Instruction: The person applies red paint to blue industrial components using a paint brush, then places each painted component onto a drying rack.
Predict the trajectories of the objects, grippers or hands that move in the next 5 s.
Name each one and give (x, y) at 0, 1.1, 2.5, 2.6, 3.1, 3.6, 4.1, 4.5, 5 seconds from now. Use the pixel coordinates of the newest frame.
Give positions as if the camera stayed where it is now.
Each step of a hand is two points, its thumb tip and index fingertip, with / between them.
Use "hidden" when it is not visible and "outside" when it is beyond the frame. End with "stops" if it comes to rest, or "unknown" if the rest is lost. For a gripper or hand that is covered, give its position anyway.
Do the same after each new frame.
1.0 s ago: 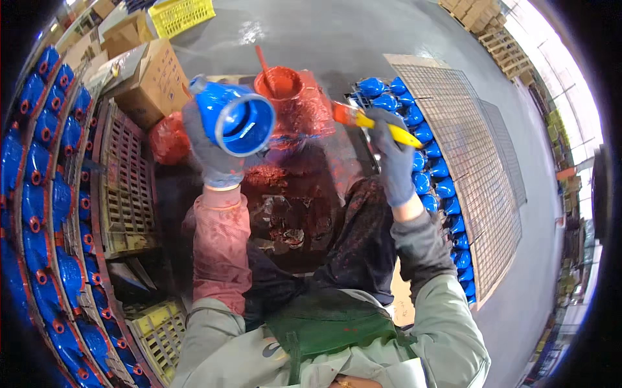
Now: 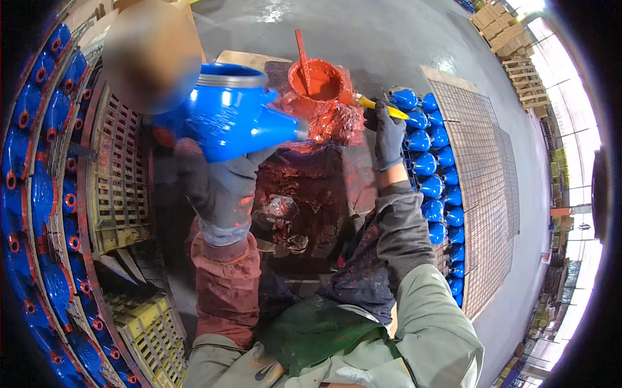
blue metal valve housing: (231, 116) (335, 142) (381, 209) (380, 214) (330, 151) (337, 157) (328, 155) (333, 159) (334, 166)
paint brush with yellow handle: (374, 105) (423, 151) (398, 137) (394, 136) (407, 124) (408, 132) (365, 112) (400, 119) (402, 128)
left hand: (173, 152)/(217, 91) (345, 188)/(307, 118) (365, 169)/(413, 197) (361, 160)/(413, 191) (343, 175)/(315, 122) (346, 161)/(318, 131) (323, 137)/(360, 136) (335, 155)/(321, 137) (343, 165)/(324, 139)
right hand: (381, 103)/(374, 101) (456, 163)/(441, 143) (413, 128)/(410, 114) (412, 127)/(408, 113) (413, 116)/(405, 109) (410, 121)/(408, 119) (388, 115)/(368, 109) (415, 115)/(404, 108) (399, 117)/(396, 114)

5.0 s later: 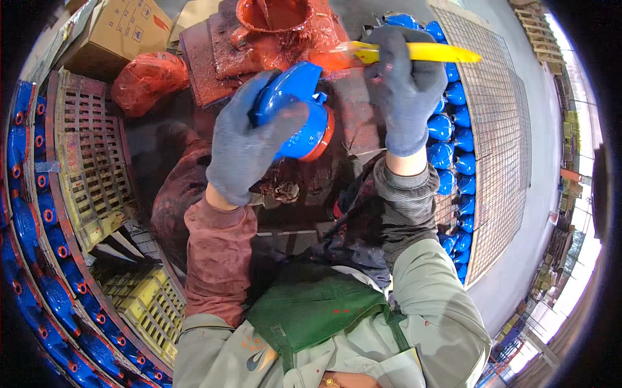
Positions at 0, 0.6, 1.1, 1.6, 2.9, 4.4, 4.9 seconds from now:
blue metal valve housing: (294, 112) (301, 143) (243, 81) (279, 228) (319, 299) outside hidden
paint brush with yellow handle: (389, 53) (296, 62) (363, 89) (407, 204) (424, 331) (369, 192) (347, 177)
left hand: (303, 111)/(279, 77) (287, 101)/(371, 120) (178, 82)/(277, 54) (285, 241)/(244, 214) (315, 314)/(340, 330) unknown
right hand: (381, 37)/(379, 34) (329, 52)/(300, 60) (390, 87)/(365, 95) (428, 211)/(416, 193) (418, 329)/(422, 325) (380, 190)/(369, 181) (356, 177)/(345, 168)

